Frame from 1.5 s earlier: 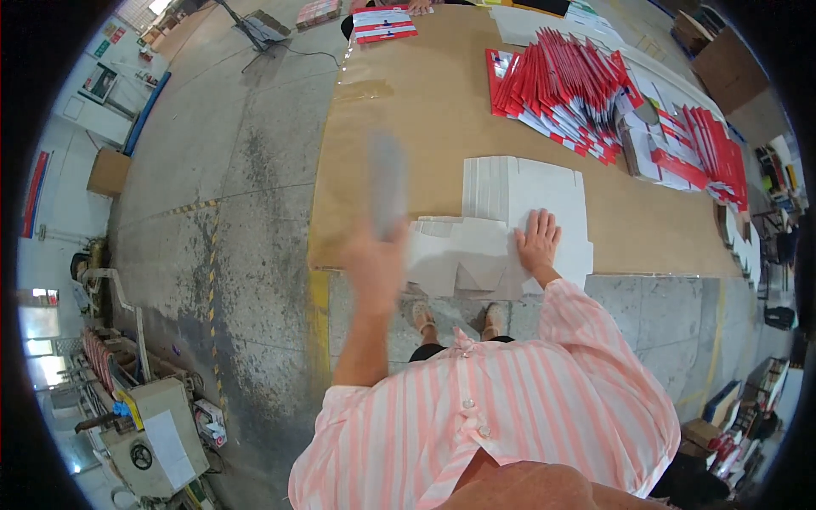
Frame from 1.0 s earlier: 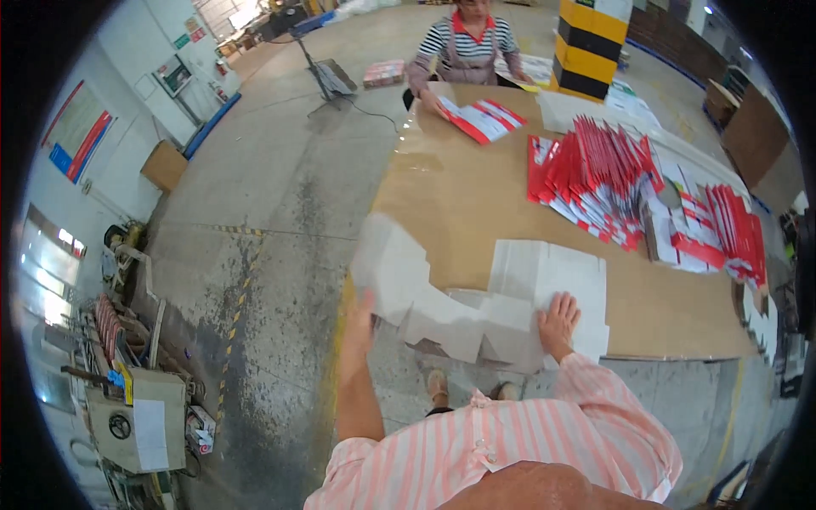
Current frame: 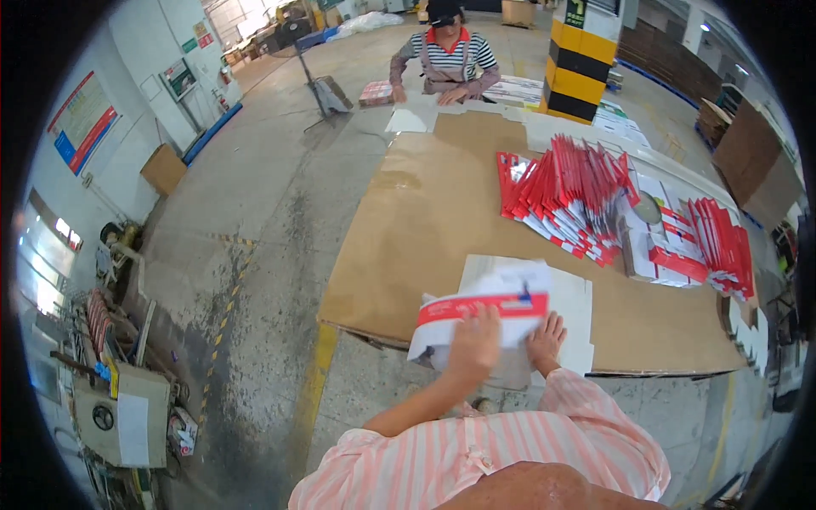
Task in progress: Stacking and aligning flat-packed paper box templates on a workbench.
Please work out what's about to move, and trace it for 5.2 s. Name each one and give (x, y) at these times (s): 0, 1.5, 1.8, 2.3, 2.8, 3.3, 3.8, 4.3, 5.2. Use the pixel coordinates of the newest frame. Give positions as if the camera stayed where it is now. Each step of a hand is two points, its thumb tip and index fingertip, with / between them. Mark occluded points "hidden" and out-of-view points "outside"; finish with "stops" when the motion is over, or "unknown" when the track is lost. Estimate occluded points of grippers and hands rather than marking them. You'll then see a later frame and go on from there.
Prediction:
stack of white flat box templates with red print: (507, 319) (524, 322) (476, 320) (479, 331) (546, 330) (477, 330) (493, 328) (486, 323) (491, 333)
left hand: (492, 339)/(490, 311) (525, 359)/(531, 336) (398, 313)/(396, 305) (361, 311)/(356, 308) (527, 360)/(536, 336) (354, 312)/(359, 306) (426, 312)/(414, 296) (390, 317)/(390, 306) (350, 328)/(346, 332)

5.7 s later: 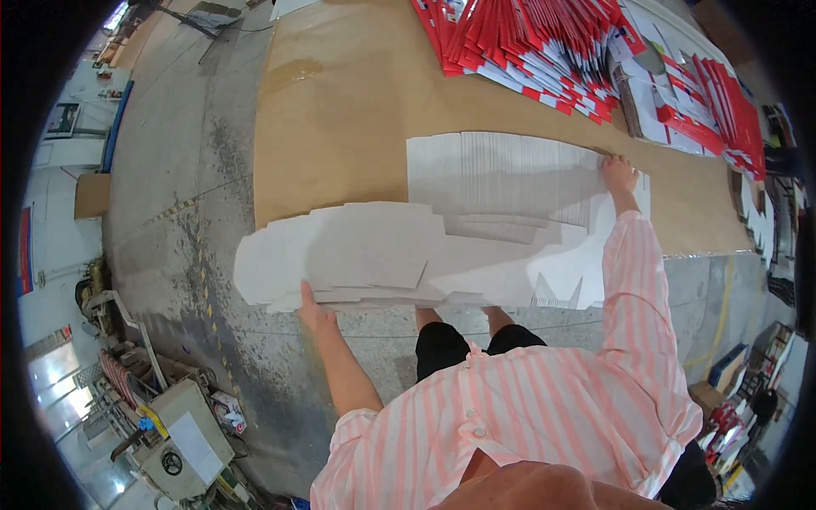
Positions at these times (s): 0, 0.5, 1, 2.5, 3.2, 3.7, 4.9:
stack of white flat box templates with red print: (462, 236) (439, 239) (414, 243) (434, 240) (426, 244) (356, 256) (338, 258)
left hand: (303, 284)/(308, 281) (309, 287)/(307, 283) (271, 281)/(278, 272) (271, 284)/(277, 284) (282, 285)/(284, 286) (278, 283)/(285, 275) (291, 282)/(292, 276)
right hand: (608, 160)/(614, 159) (557, 186)/(568, 168) (550, 204)/(559, 192) (538, 216)/(554, 201) (543, 214)/(556, 200) (320, 208)/(314, 202) (283, 229)/(291, 221)

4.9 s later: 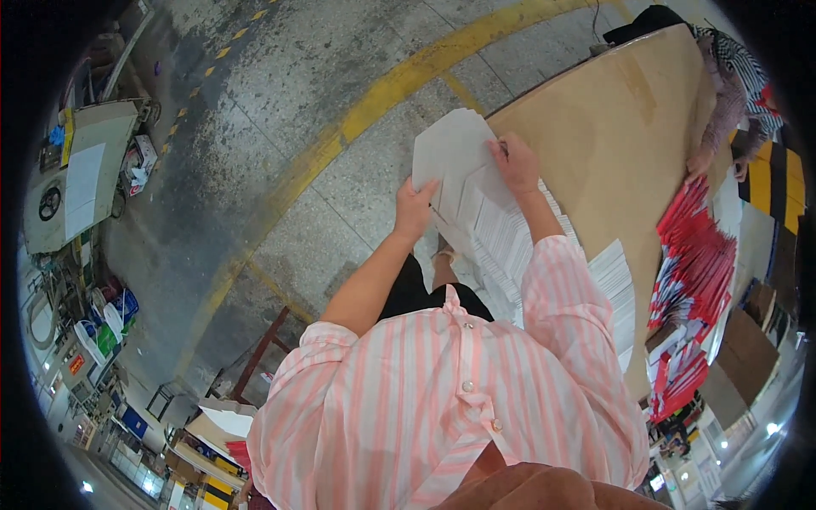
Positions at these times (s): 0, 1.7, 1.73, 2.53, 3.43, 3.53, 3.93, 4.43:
right hand: (492, 142)/(504, 145) (482, 137)/(492, 133) (480, 138)/(493, 135) (486, 141)/(499, 139) (489, 132)/(492, 127) (483, 136)/(496, 135) (498, 130)/(514, 135) (486, 141)/(502, 144)

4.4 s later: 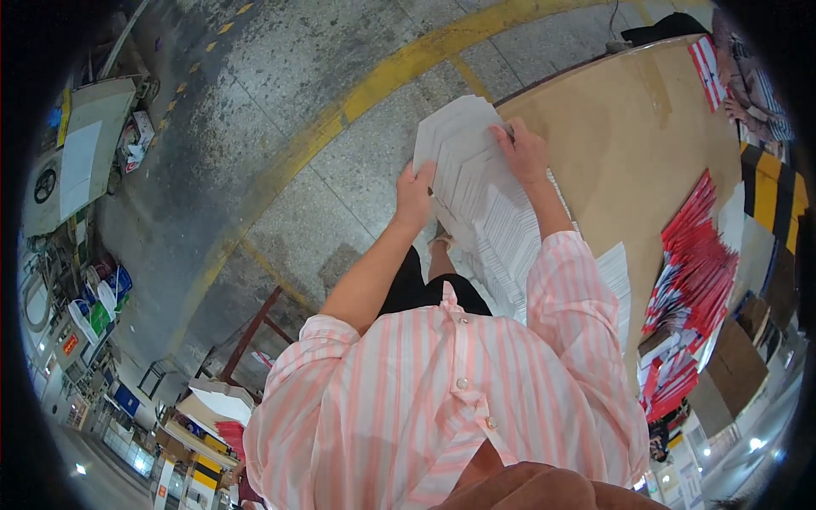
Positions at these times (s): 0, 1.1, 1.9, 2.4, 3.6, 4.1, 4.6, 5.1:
stack of white flat box templates with red print: (510, 223) (509, 222) (509, 223) (507, 223) (529, 253) (532, 259) (543, 281) (551, 301)
left hand: (429, 163)/(437, 158) (431, 162)/(437, 160) (422, 162)/(430, 161) (416, 155)/(424, 156) (476, 187)/(472, 170) (468, 179)/(465, 173) (480, 191)/(480, 195) (496, 254)/(501, 237)
right hand: (494, 130)/(510, 134) (498, 120)/(512, 123) (504, 120)/(514, 119) (490, 108)/(495, 110) (556, 206)/(556, 203) (571, 245)/(572, 242) (588, 269)/(606, 264) (575, 349)/(588, 351)

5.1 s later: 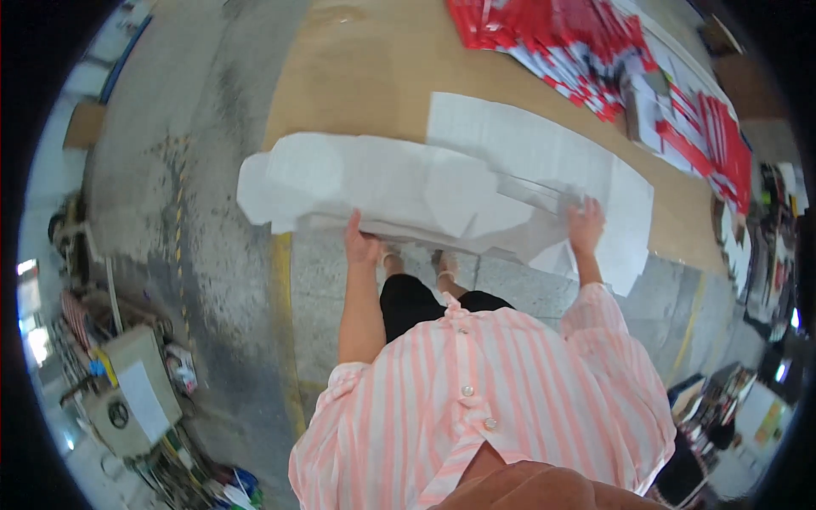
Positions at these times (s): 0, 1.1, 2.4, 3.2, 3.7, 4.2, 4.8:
stack of white flat box templates with red print: (465, 194) (480, 196) (451, 194) (480, 198) (475, 198) (453, 188) (427, 179)
left hand: (353, 210)/(360, 199) (356, 203)/(358, 196) (301, 205)/(313, 190) (310, 194)/(313, 190) (307, 198)/(306, 198) (313, 207)/(311, 198) (286, 199)/(283, 197)

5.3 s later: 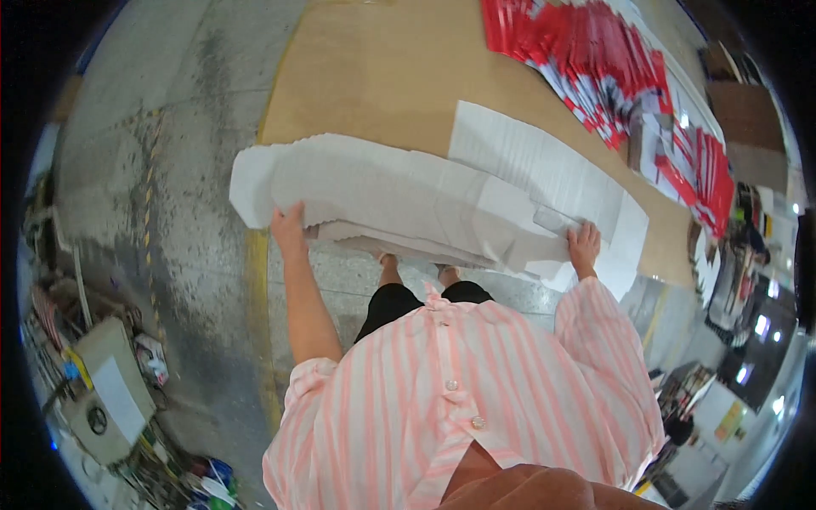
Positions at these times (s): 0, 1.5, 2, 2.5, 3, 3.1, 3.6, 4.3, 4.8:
stack of white flat box templates with red print: (459, 204) (455, 207) (454, 208) (452, 212) (456, 213) (461, 212) (502, 217) (509, 225) (499, 220)
left hand: (305, 201)/(298, 197) (322, 181)/(318, 167) (329, 142)/(327, 142) (322, 166)/(319, 165) (318, 194)/(330, 192) (337, 215)/(351, 206) (394, 235)/(388, 224) (385, 230)/(385, 222) (384, 229)/(385, 225)

